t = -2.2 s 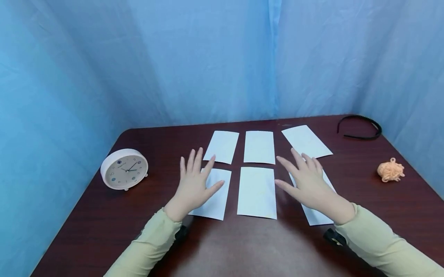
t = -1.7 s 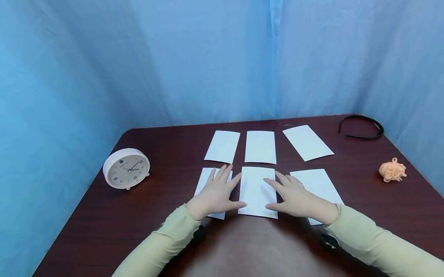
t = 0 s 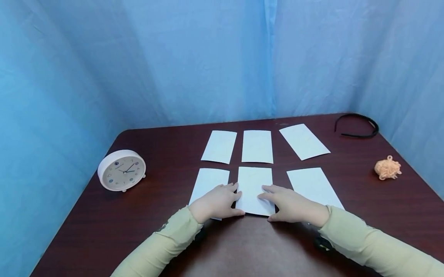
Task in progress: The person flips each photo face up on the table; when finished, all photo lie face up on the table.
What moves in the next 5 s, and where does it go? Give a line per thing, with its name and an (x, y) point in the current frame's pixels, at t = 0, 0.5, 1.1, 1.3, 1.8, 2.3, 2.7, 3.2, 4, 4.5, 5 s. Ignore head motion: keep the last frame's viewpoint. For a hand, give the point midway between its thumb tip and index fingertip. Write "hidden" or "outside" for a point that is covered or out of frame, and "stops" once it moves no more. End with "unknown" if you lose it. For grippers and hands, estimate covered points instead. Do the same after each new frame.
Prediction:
blue sunset road photo: (255, 191) (255, 184) (251, 172) (253, 176) (258, 159) (257, 147) (257, 149) (257, 163) (248, 188) stops
left hand: (246, 201) (243, 202) (237, 177) (240, 171) (240, 164) (235, 161) (234, 162) (233, 169) (228, 177) (232, 180) (234, 173)
right hand: (267, 207) (264, 194) (272, 173) (274, 170) (279, 158) (278, 153) (278, 155) (289, 146) (273, 164) (271, 177) (271, 175)

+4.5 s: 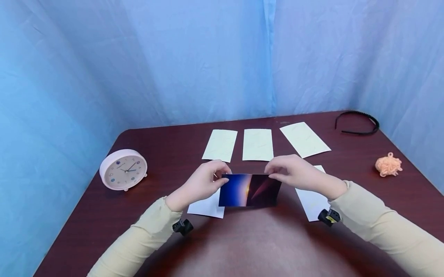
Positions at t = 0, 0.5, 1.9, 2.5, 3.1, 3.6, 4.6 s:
blue sunset road photo: (250, 190) (250, 188) (250, 154) (248, 149) (248, 157) (252, 167) (258, 183)
left hand: (233, 178) (235, 171) (231, 154) (233, 154) (232, 158) (238, 161) (245, 174)
right hand: (271, 175) (272, 173) (276, 157) (272, 156) (271, 158) (273, 165) (276, 181)

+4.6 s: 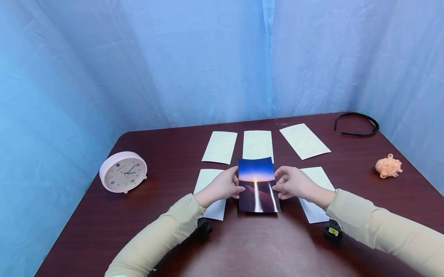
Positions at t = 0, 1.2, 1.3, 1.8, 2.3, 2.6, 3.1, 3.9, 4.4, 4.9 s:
left hand: (245, 176) (247, 184) (247, 184) (247, 184) (248, 175) (252, 172) (266, 174) (305, 187) (318, 199) (317, 204)
right hand: (276, 183) (278, 190) (278, 190) (278, 190) (285, 184) (292, 180) (318, 178) (332, 192) (332, 195) (331, 197)

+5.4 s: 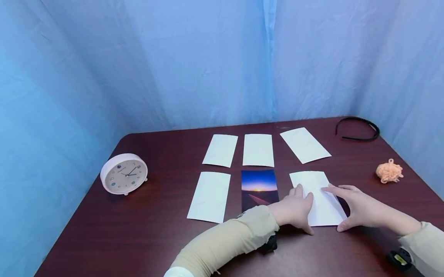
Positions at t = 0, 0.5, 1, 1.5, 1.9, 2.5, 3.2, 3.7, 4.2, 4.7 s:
pink photo with four silhouettes: (319, 198) (319, 198) (312, 187) (318, 186) (321, 174) (324, 156) (311, 143) (305, 145) (308, 159) (305, 177)
left hand: (317, 212) (317, 215) (314, 206) (307, 188) (303, 175) (288, 163) (287, 162) (287, 165) (284, 169) (279, 178)
right hand: (331, 208) (331, 212) (334, 197) (341, 185) (345, 175) (351, 160) (333, 158) (326, 158) (344, 150) (336, 154)

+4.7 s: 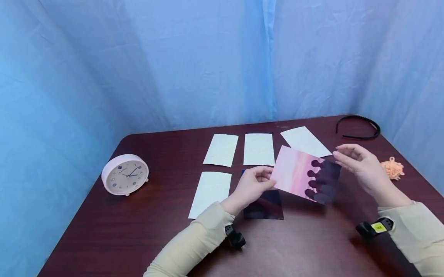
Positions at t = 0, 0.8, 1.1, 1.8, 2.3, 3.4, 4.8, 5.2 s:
pink photo with four silhouettes: (305, 175) (298, 188) (297, 187) (300, 164) (300, 161) (308, 176) (313, 188) (312, 188)
left hand: (280, 177) (272, 178) (272, 171) (280, 167) (283, 170) (292, 178) (299, 190) (300, 191)
right hand: (336, 153) (316, 181) (316, 181) (319, 168) (320, 166) (329, 175) (331, 189) (331, 189)

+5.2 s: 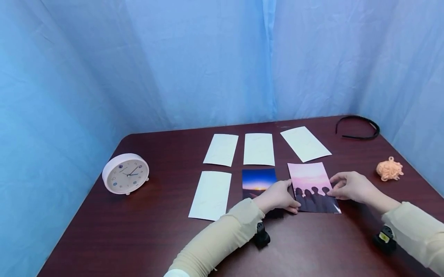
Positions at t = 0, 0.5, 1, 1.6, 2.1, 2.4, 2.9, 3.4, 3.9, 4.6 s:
left hand: (300, 191) (297, 188) (295, 184) (265, 178) (230, 178) (212, 183) (202, 202) stops
right hand: (331, 189) (332, 188) (329, 179) (288, 172) (254, 175) (238, 182) (222, 196) (218, 206) (218, 205) (221, 213)

